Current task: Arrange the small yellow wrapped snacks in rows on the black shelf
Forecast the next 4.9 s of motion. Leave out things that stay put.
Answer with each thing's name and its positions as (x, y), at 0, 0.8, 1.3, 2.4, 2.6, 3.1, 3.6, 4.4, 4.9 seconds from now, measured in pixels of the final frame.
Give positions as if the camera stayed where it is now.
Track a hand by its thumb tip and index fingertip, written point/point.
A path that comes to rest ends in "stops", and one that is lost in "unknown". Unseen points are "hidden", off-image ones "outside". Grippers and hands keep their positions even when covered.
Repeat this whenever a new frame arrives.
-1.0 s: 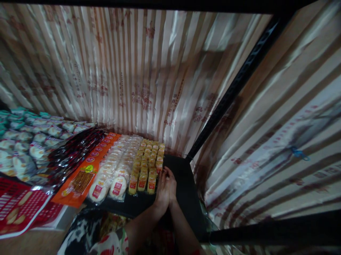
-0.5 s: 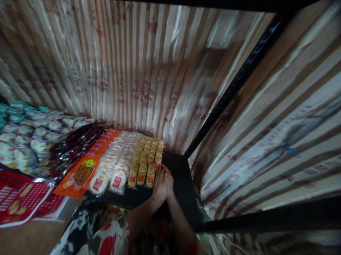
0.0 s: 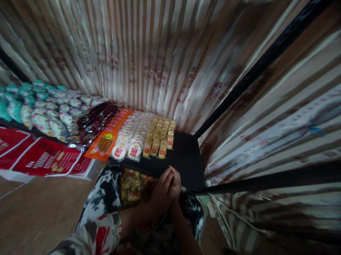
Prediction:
small yellow wrapped snack: hidden hidden (144, 187) (176, 189) (176, 187) (176, 172) (173, 149) (173, 147) (170, 146)

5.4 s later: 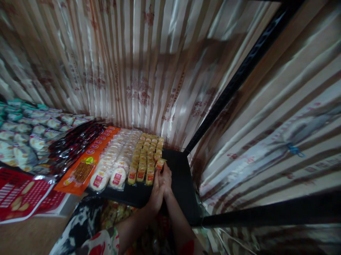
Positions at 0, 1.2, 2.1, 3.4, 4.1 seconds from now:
left hand: (164, 182)/(161, 170) (165, 180)/(161, 172) (163, 178)/(163, 171) (117, 243)/(126, 234) (139, 224)/(141, 210)

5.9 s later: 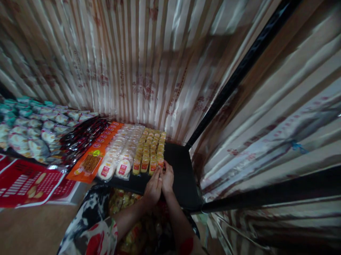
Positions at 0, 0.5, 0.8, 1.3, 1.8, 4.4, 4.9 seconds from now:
small yellow wrapped snack: hidden hidden hidden (139, 216) (152, 206) (167, 140) (167, 140)
left hand: (160, 178)/(161, 169) (144, 201)/(151, 196) (131, 234)/(131, 228) (131, 230)/(136, 215) (144, 214)/(156, 208) unknown
right hand: (161, 167)/(163, 161) (160, 180)/(163, 173) (142, 217)/(139, 213) (143, 226)/(139, 213) (155, 216)/(152, 205) unknown

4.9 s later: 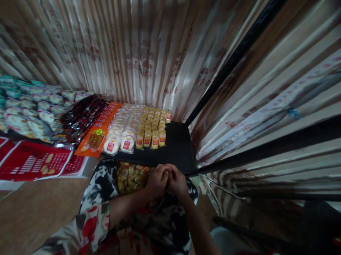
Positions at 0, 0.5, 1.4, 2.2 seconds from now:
small yellow wrapped snack: hidden hidden (152, 181) (164, 177)
left hand: (167, 171)/(172, 170) (144, 201)/(145, 196) (147, 187)/(148, 177) (160, 172)/(159, 177)
right hand: (169, 170)/(165, 165) (150, 198)/(146, 196) (162, 187)/(154, 175) (170, 171)/(166, 174)

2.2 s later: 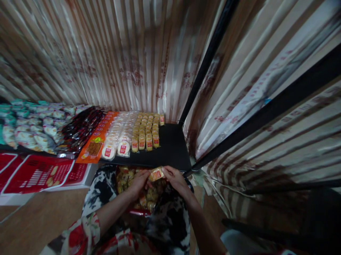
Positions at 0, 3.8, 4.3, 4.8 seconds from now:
small yellow wrapped snack: (157, 174) (161, 123) stops
left hand: (153, 170)/(153, 176) (149, 179)/(152, 178) (152, 168)/(155, 168) (150, 169)/(152, 169)
right hand: (162, 169)/(159, 172) (157, 177)/(155, 175) unknown

